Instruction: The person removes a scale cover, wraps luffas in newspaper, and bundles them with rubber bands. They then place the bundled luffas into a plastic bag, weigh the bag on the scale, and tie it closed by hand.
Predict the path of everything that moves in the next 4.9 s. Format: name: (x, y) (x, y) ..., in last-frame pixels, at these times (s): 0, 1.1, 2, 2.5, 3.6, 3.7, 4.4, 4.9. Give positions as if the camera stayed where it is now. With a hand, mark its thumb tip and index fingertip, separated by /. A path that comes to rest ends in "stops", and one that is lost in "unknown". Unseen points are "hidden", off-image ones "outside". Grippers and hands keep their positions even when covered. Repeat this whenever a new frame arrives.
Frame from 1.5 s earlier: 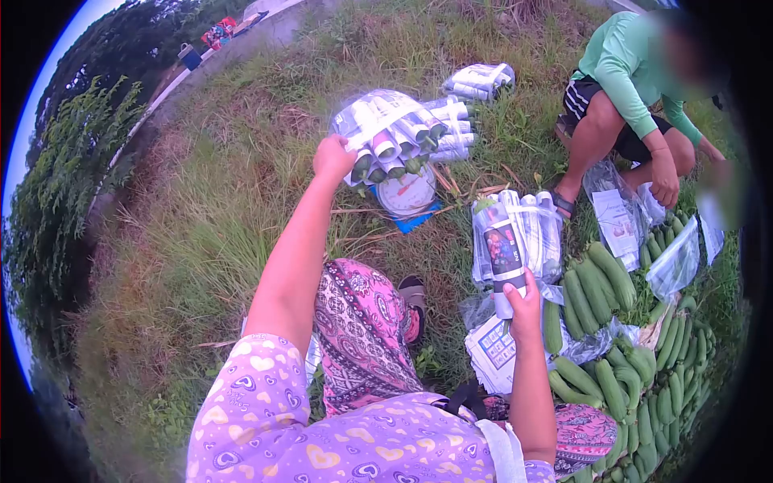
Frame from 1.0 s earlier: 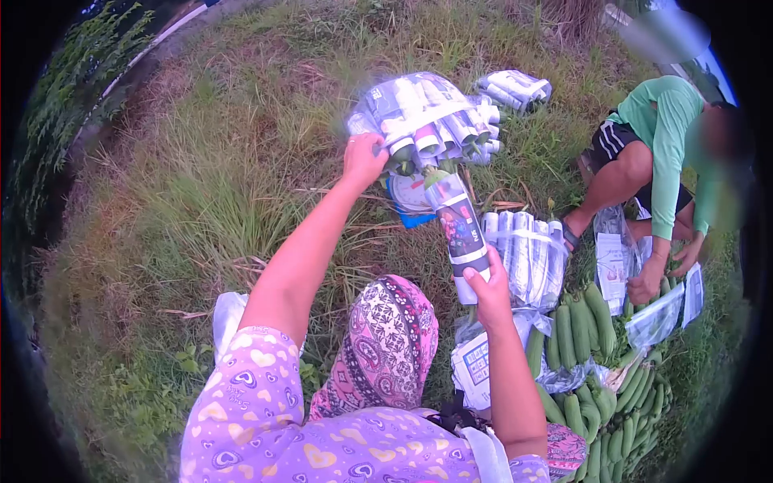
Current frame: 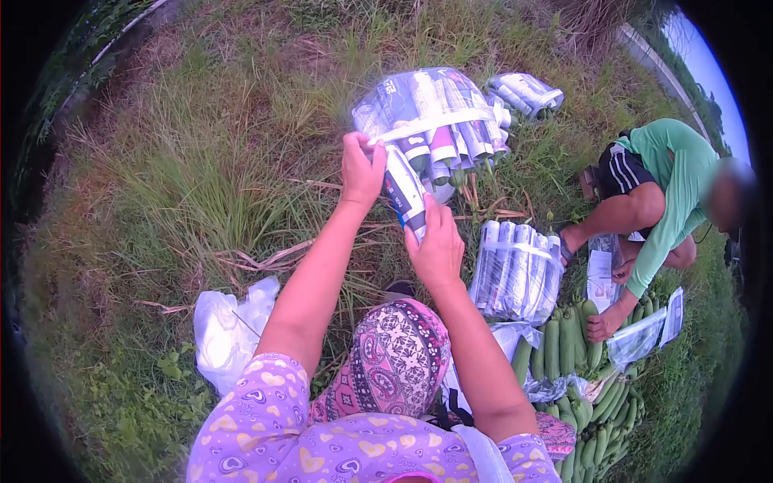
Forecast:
newspaper-wrapped luffa: (405, 191) (399, 182) (401, 192) (399, 161) (393, 165) (393, 165) hidden hidden
clear plastic bag of wrapped luffas: (429, 121) (431, 129) (423, 131) (428, 132) (440, 139) (440, 139) (448, 136) (439, 128)
left hand: (381, 145)/(365, 138) (373, 168)/(373, 162) (378, 184)/(374, 179) (385, 188)/(385, 181) (341, 187)/(337, 164) (352, 177)/(347, 155) (439, 156)/(440, 131) (462, 145)/(453, 128)
right hand: (411, 231)/(431, 195) (398, 227)/(425, 194) (426, 227)/(406, 222) (408, 191)/(416, 188) (452, 326)/(447, 326) (453, 328)/(449, 328) (465, 327)/(460, 325) (474, 260)/(466, 258)

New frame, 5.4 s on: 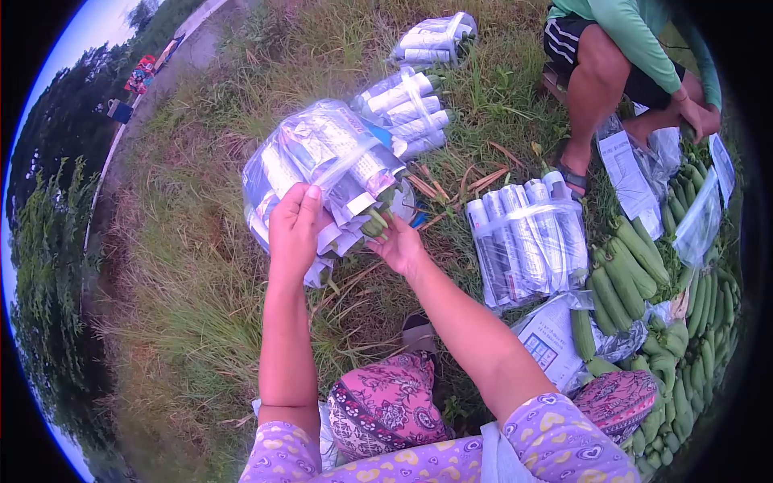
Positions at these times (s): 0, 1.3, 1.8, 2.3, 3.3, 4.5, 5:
clear plastic bag of wrapped luffas: (324, 181) (542, 382) (543, 376) (547, 391) (548, 382) (553, 380) (552, 388)
left hand: (313, 187)/(321, 205) (530, 390)/(528, 397) (511, 368)/(514, 381) (534, 395)/(532, 389) (552, 374)/(551, 366) (544, 372)/(540, 370) (549, 371)/(547, 377)
right hand: (393, 216)/(375, 213) (587, 367)/(583, 360) (608, 358)/(605, 353) (615, 377)/(606, 382) (600, 368)/(593, 373) (520, 420)/(519, 416) (579, 405)/(603, 390)

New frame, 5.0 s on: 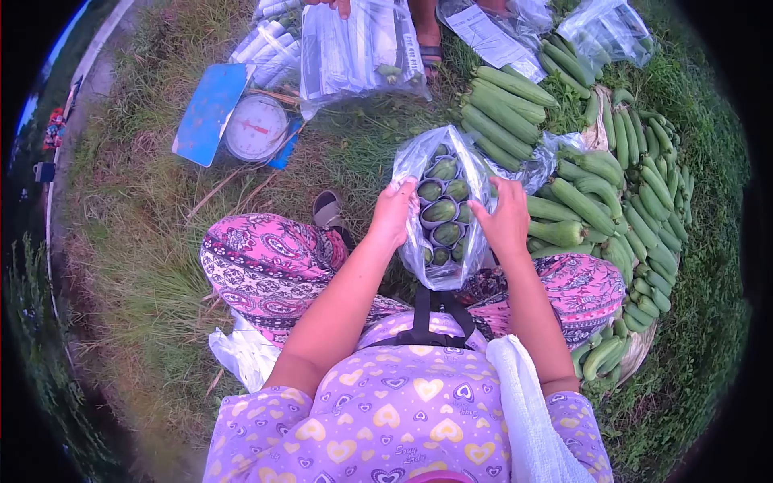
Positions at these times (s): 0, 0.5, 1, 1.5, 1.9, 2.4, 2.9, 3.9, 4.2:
left hand: (413, 177)/(414, 184) (414, 182)/(417, 186) (415, 181)/(418, 186) (411, 183)/(414, 189) (401, 185)/(405, 190) (390, 200)/(392, 200) (348, 183)/(349, 182) (357, 166)/(375, 162) (364, 165)/(375, 163)
right hand: (473, 207)/(492, 184) (467, 206)/(480, 200) (466, 202)/(475, 199) (468, 194)/(477, 193) (482, 184)/(483, 181) (496, 179)/(495, 178) (527, 176)/(525, 177) (514, 175)/(505, 165) (530, 178)/(518, 183)

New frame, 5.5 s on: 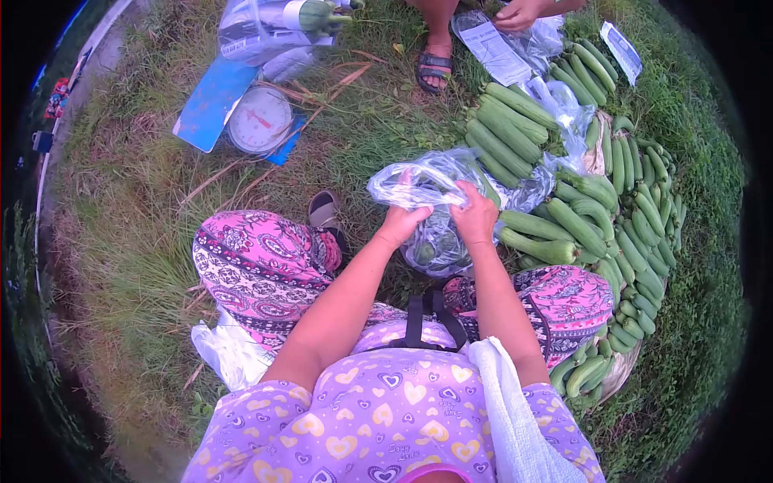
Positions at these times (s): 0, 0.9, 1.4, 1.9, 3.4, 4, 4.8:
left hand: (429, 210)/(405, 171) (442, 181)/(432, 178) (440, 202)/(437, 181) (447, 204)/(443, 187) (439, 183)/(439, 194) (442, 179)/(448, 181) (457, 204)/(454, 204)
right hand: (452, 202)/(459, 189) (501, 188)/(481, 189) (520, 214)/(524, 190) (481, 189)/(468, 191) (448, 183)/(449, 178) (441, 211)/(447, 192) (454, 207)/(449, 206)

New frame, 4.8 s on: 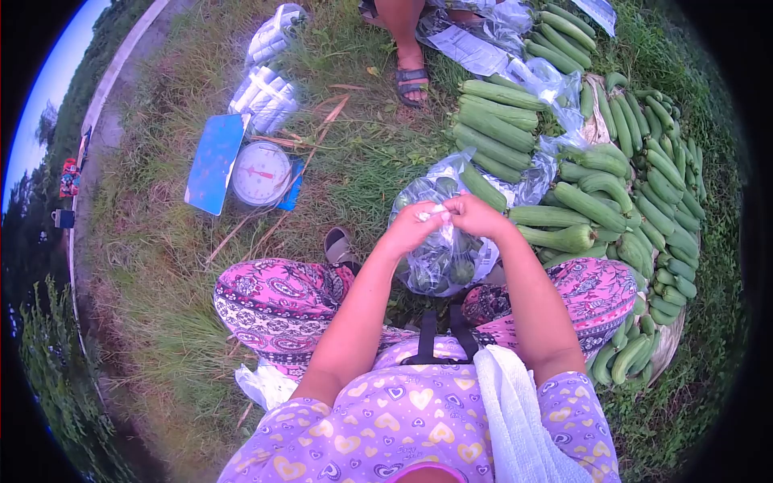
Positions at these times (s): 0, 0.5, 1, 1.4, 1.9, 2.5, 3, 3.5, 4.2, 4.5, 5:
clear plastic bag of wrapped luffas: (441, 232) (437, 236) (433, 233) (423, 226) (420, 225) (423, 209) (409, 207) (410, 204) (421, 205) (425, 213) (438, 224)
left hand: (446, 219)/(444, 220) (429, 215)/(426, 212) (426, 218)/(421, 220) (431, 249)/(424, 256) (436, 230)/(431, 236) (428, 173)/(432, 194) (424, 192)/(418, 183) (417, 181)/(420, 179) (423, 185)/(435, 208) (422, 197)/(433, 221) (442, 222)/(444, 247)
right hand: (446, 222)/(442, 222) (442, 219)/(440, 222) (429, 203)/(436, 205) (416, 196)/(424, 195) (428, 173)/(427, 187) (437, 131)/(448, 142) (409, 152)/(423, 163) (430, 152)/(421, 161) (433, 126)/(433, 137) (454, 135)/(452, 140) (479, 148)/(478, 157)

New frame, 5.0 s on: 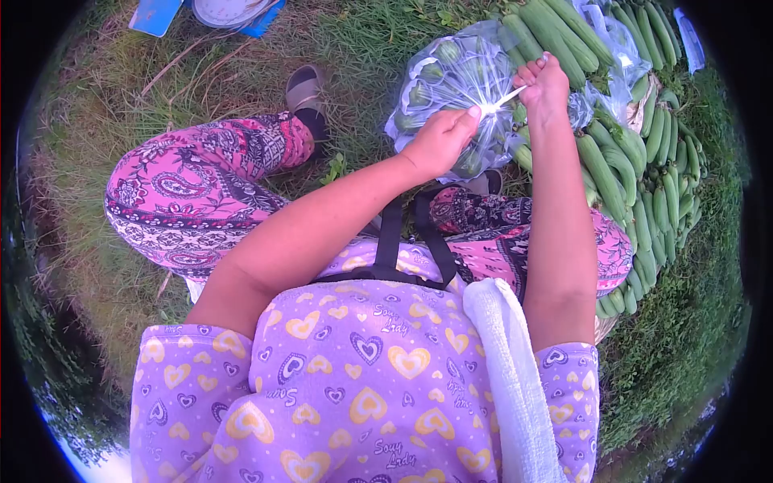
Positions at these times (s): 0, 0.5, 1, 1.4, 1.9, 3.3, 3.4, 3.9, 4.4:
clear plastic bag of wrapped luffas: (459, 105) (452, 96) (455, 99) (457, 98) (464, 90) (476, 88) (468, 91) (467, 94) (464, 96)
left hand: (477, 108)/(462, 139) (448, 75)/(448, 106) (465, 98)/(451, 57) (466, 80)/(470, 79) (485, 89)/(478, 79) (474, 77)/(474, 81) (481, 84)/(475, 86) (475, 93)/(470, 85) (463, 86)/(454, 78)
right hand: (544, 52)/(539, 61) (541, 40)/(541, 62) (468, 84)/(470, 88) (470, 69)/(469, 75) (432, 60)/(437, 42) (545, 75)/(549, 61) (523, 70)/(520, 52) (472, 91)/(467, 76) (468, 83)/(468, 74)

